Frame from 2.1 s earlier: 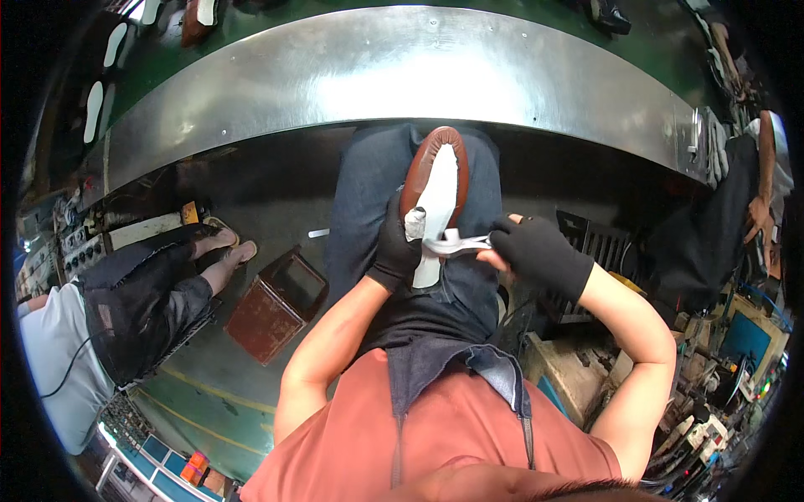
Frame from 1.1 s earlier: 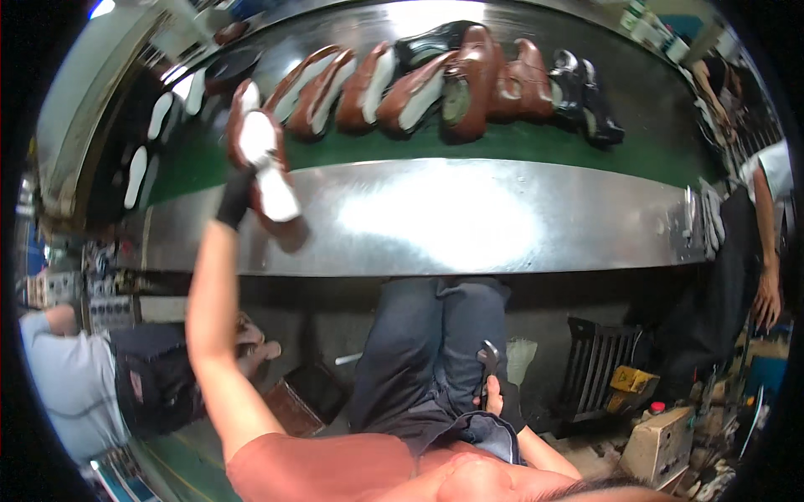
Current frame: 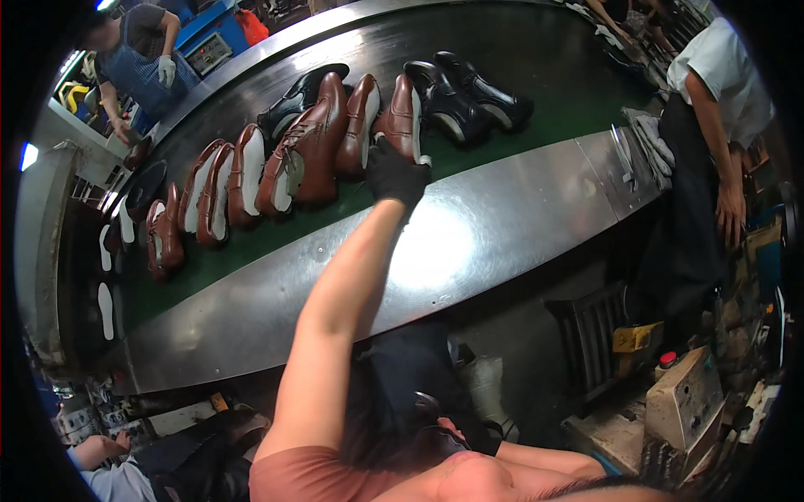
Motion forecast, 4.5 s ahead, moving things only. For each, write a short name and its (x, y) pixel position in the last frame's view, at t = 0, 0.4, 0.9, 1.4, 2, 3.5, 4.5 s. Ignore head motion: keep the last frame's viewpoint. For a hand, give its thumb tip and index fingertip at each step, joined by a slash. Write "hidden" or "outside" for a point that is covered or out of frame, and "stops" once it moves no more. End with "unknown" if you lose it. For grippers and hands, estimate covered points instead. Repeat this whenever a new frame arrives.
metal lasting pliers: (428, 407) (434, 403) (429, 408) (380, 419) hidden (416, 407) (441, 430)
brown leather shoe with white insole: (400, 125) (342, 200) (367, 438) (367, 432) (394, 487) (382, 415) (396, 404)
left hand: (422, 156)/(376, 134) (308, 260)/(303, 234) (372, 422)/(366, 408) (329, 397)/(366, 383) (384, 490)/(392, 469) (385, 429)/(371, 403) (408, 436)/(390, 420)
right hand: (440, 418)/(435, 419) (443, 416)/(431, 411) (437, 425)/(436, 441) (391, 430)/(378, 442) (436, 486)/(421, 472) (426, 418)/(446, 408) (450, 446)/(469, 449)

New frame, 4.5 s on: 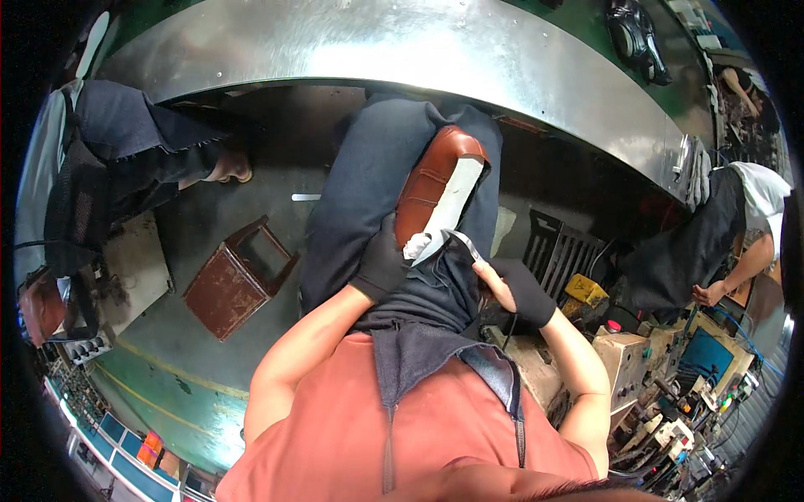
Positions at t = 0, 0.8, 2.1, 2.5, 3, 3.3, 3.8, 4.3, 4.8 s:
metal lasting pliers: (467, 248) (473, 241) (448, 210) (448, 213) (454, 216) (433, 223) (433, 215) (433, 242) (453, 213)
brown leather shoe with white insole: (440, 195) (439, 182) (429, 174) (434, 177) (427, 174) (426, 177) (411, 172) (415, 176) (436, 181)
left hand: (426, 241)/(404, 216) (420, 223)/(402, 187) (411, 180)/(425, 168) (429, 205)/(427, 171) (427, 203)/(410, 163) (433, 239)/(401, 195) (405, 210)/(394, 181) (415, 222)/(423, 177) (417, 176)/(422, 166)
right hand: (476, 269)/(482, 286) (487, 265)/(487, 276) (463, 222)/(468, 236) (464, 233)/(477, 232) (477, 234)/(487, 233) (450, 237)/(474, 229) (456, 230)/(481, 219) (454, 256)/(471, 247) (469, 234)/(485, 239)

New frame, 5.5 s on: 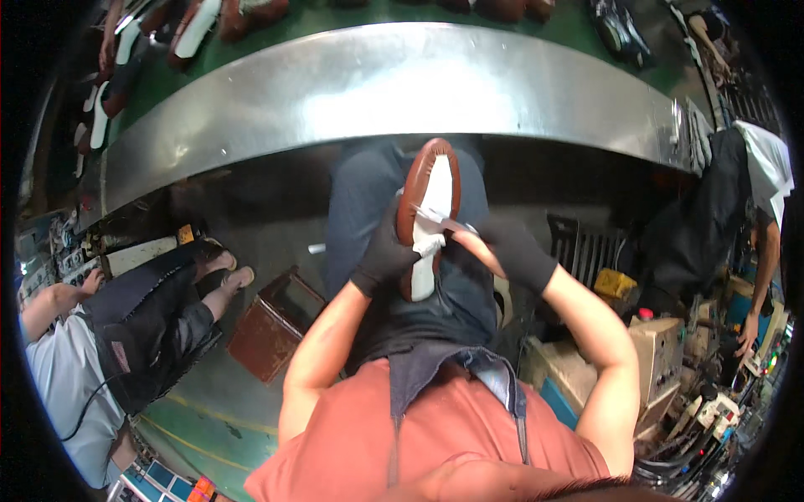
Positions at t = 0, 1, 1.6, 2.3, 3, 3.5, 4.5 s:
metal lasting pliers: (442, 222) (478, 235) (480, 234) (494, 238) (432, 230) (430, 309) (452, 218)
brown leather shoe with white insole: (428, 216) outside outside outside outside outside hidden
brown leather shoe with white insole: hidden outside outside (376, 174) (423, 237) (410, 271) (420, 234)
brown lace-up ankle boot: hidden outside (592, 19) stops
left hand: (440, 249)/(420, 202) (548, 34)/outside (515, 2)/outside (302, 169)/(294, 134) (407, 170)/(448, 185) (384, 256)/(421, 248) (405, 225)/(385, 192)
right hand: (459, 243)/(472, 243) (482, 251)/(464, 254) (490, 252)/(472, 250) (499, 248)/(472, 258) (441, 253)/(411, 256) (420, 315)/(422, 298) (461, 234)/(456, 251)

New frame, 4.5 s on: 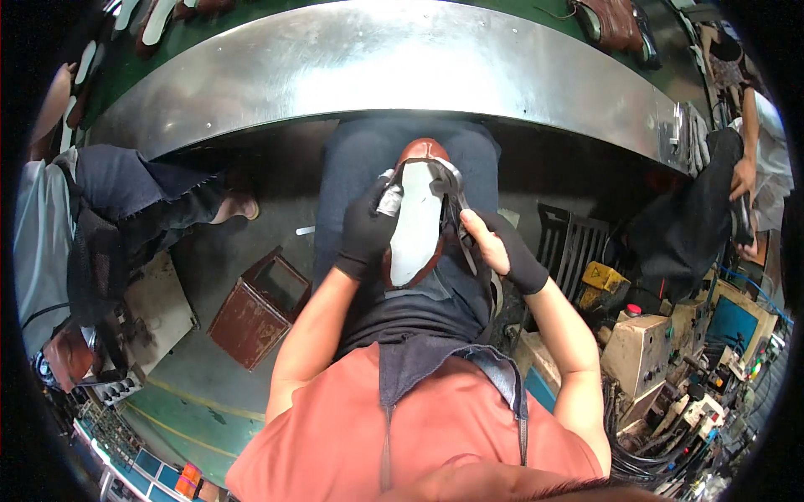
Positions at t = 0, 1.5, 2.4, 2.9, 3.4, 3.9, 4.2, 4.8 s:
metal lasting pliers: (455, 198) (462, 260) (461, 242) (431, 233) (393, 341) (424, 235) (443, 227) (431, 244)
brown leather shoe with white insole: (418, 213) (435, 204) (438, 202) (421, 187) (413, 183) (430, 196) (425, 195) (433, 198)
left hand: (404, 203)/(384, 168) (422, 255)/(407, 234) (423, 244)/(403, 207) (402, 215)/(410, 198) (397, 229)/(395, 204) (427, 236)/(431, 204) (418, 230)/(405, 195) (436, 259)/(402, 206)
right hand: (465, 214)/(456, 233) (474, 283)/(479, 290) (480, 259)/(487, 265) (448, 239)/(469, 221) (415, 331)/(422, 301) (448, 257)/(463, 249) (464, 243)/(472, 253) (449, 260)/(472, 254)

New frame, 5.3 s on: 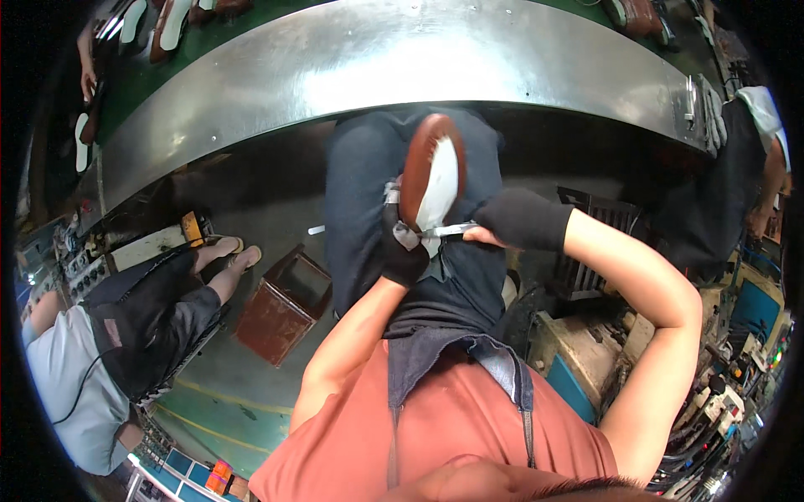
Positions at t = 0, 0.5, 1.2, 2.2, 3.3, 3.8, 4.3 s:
metal lasting pliers: (448, 231) (427, 243) (448, 242) (384, 351) (468, 228) (434, 221) (503, 224)
brown leather shoe with white insole: (432, 186) (425, 182) (428, 199) (425, 195) (434, 192) (431, 198) (239, 71)
left hand: (424, 216)/(399, 181) (419, 200)/(413, 184) (434, 254)/(392, 210) (413, 220)/(396, 203) (430, 196)/(414, 163) (444, 227)/(426, 170) (214, 66)/(229, 65)
right hand: (472, 242)/(496, 227) (434, 279)/(452, 261) (470, 258)/(487, 254) (409, 345)/(420, 325) (475, 243)/(498, 244) (460, 234)/(478, 223) (501, 235)/(486, 256)

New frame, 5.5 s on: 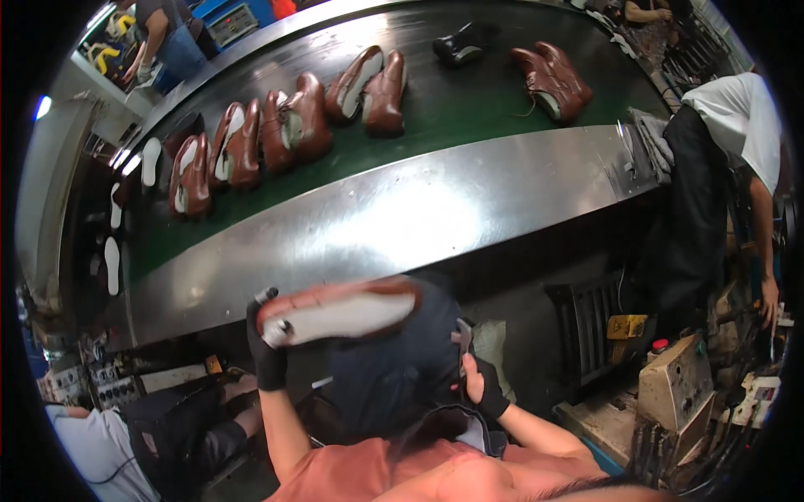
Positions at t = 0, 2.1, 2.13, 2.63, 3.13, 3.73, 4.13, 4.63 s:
metal lasting pliers: (464, 343) (416, 345) (412, 340) (424, 352) (434, 343) (449, 378) (433, 369) (451, 367)
brown leather shoe with white insole: (339, 312) (397, 344) (395, 345) (414, 339) (406, 331) (413, 351) (411, 349) (403, 337)
left hand: (286, 315)/(272, 291) (384, 348)/(371, 331) (387, 346)/(361, 326) (428, 368)/(390, 345) (402, 342)/(380, 323) (408, 395)/(402, 375) (422, 397)/(403, 367) (409, 366)/(377, 347)
right hand: (467, 355)/(451, 362) (422, 368)/(423, 381) (421, 347)/(421, 369) (442, 360)/(459, 357) (446, 354)/(469, 349) (456, 391)/(468, 400) (438, 382)/(448, 373) (460, 388)/(472, 396)

